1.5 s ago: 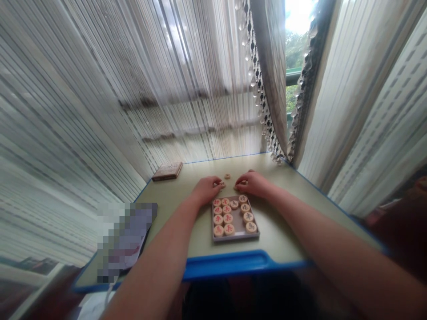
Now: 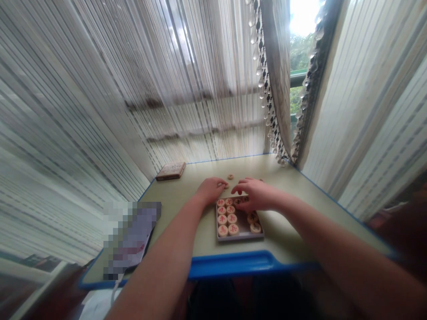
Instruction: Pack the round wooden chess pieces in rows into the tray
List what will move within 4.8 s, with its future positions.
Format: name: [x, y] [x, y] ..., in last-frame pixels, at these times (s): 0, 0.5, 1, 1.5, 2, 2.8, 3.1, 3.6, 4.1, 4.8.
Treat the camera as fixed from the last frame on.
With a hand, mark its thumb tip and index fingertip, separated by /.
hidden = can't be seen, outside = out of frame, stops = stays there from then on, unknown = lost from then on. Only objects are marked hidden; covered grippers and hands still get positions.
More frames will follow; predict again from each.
round wooden chess piece: [225, 187] [225, 186] [225, 187] [223, 182] [231, 180] [236, 181] [238, 184] [239, 208] [239, 215] [239, 212]
left hand: [226, 186]/[228, 185] [226, 186]/[228, 186] [226, 186]/[228, 186] [226, 185]/[225, 178] [233, 186]/[231, 174] [235, 183]/[237, 179] [236, 187]/[237, 184] [227, 183]/[229, 182] [231, 183]/[233, 184] [232, 184]/[234, 185]
right hand: [239, 206]/[232, 196] [241, 208]/[228, 195] [240, 207]/[230, 200] [239, 191]/[233, 186] [237, 187]/[231, 180] [238, 186]/[236, 180] [239, 188]/[236, 183] [243, 211]/[240, 206] [246, 221]/[246, 217] [246, 218]/[245, 215]

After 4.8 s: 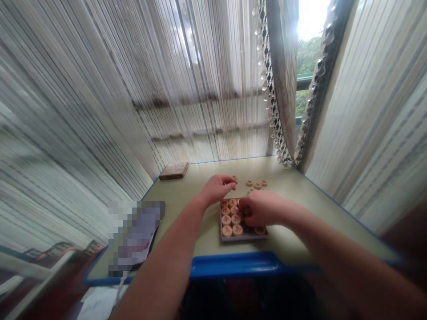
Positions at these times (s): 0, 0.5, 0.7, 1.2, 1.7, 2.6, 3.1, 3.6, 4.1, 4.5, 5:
round wooden chess piece: [264, 183] [264, 183] [264, 183] [262, 180] [262, 182] [244, 181] [243, 180] [241, 185] [243, 209] stops
left hand: [236, 185]/[238, 185] [236, 185]/[238, 186] [235, 184]/[237, 185] [227, 185]/[230, 184] [229, 187]/[232, 186] [242, 178]/[243, 183] [244, 181]/[247, 181] [238, 172]/[242, 180] [236, 173]/[238, 178] [239, 176]/[239, 180] [236, 178]/[236, 180]
right hand: [249, 218]/[248, 216] [249, 215]/[247, 214] [248, 214]/[246, 212] [261, 185]/[260, 181] [262, 186]/[259, 186] [241, 187]/[244, 180] [241, 186]/[245, 181] [242, 191]/[243, 186] [244, 217]/[246, 209] [245, 215]/[246, 207] [242, 199]/[244, 194]

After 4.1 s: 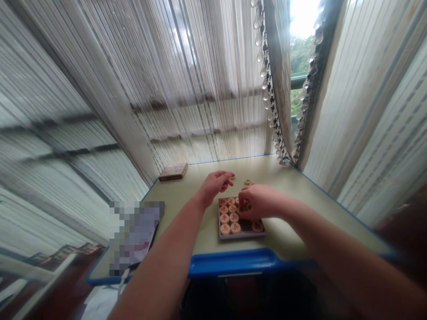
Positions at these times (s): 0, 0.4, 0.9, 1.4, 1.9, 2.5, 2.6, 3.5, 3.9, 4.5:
round wooden chess piece: hidden hidden hidden [253, 185] [253, 184] [249, 188] [242, 204] [244, 219] [245, 223] [245, 223]
left hand: [234, 172]/[236, 177] [236, 176]/[237, 179] [234, 177]/[234, 179] [227, 185]/[234, 186] [230, 187]/[236, 188] [233, 185]/[235, 189] [233, 184]/[235, 190] [236, 188]/[236, 190] stops
right hand: [242, 216]/[244, 208] [243, 214]/[244, 206] [240, 198]/[242, 193] [250, 187]/[248, 184] [256, 189]/[250, 184] [251, 193]/[248, 189] [247, 212]/[243, 207] [250, 226]/[245, 223] [252, 222]/[252, 223] [258, 222]/[253, 224]

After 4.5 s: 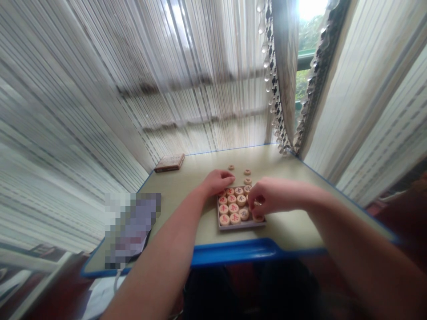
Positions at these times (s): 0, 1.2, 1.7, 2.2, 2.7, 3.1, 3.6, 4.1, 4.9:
round wooden chess piece: [248, 181] [248, 181] [248, 181] [247, 179] [247, 178] [248, 178] [240, 205] stops
right hand: [258, 212]/[252, 214] [246, 210]/[246, 213] [249, 210]/[244, 213] [243, 193]/[242, 193] [248, 178]/[247, 178] [251, 183]/[247, 180] [245, 212]/[240, 205] [246, 212]/[241, 205] [245, 199]/[241, 194]

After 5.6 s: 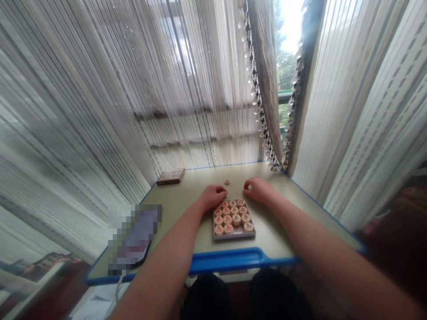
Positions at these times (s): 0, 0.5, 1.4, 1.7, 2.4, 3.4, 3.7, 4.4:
round wooden chess piece: [246, 190] [248, 190] [242, 229] stops
left hand: [227, 193]/[228, 195] [226, 193]/[228, 195] [218, 196]/[221, 200] [221, 199]/[223, 202] stops
right hand: [244, 190]/[245, 190] [248, 191]/[246, 189] [242, 231]/[238, 226] [244, 233]/[238, 228] [244, 232]/[238, 230] stops

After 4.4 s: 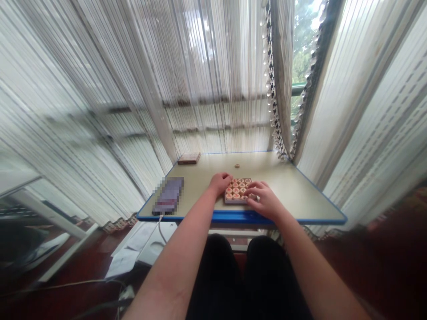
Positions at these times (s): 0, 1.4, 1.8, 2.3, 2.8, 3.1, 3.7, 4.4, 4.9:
right hand: [248, 198]/[244, 197] [246, 201]/[242, 199] [246, 202]/[242, 200] [246, 203]/[242, 203] [242, 199]/[240, 192] [239, 195]/[239, 188] [237, 195]/[237, 186] [244, 172]/[239, 173] [246, 177]/[243, 177]

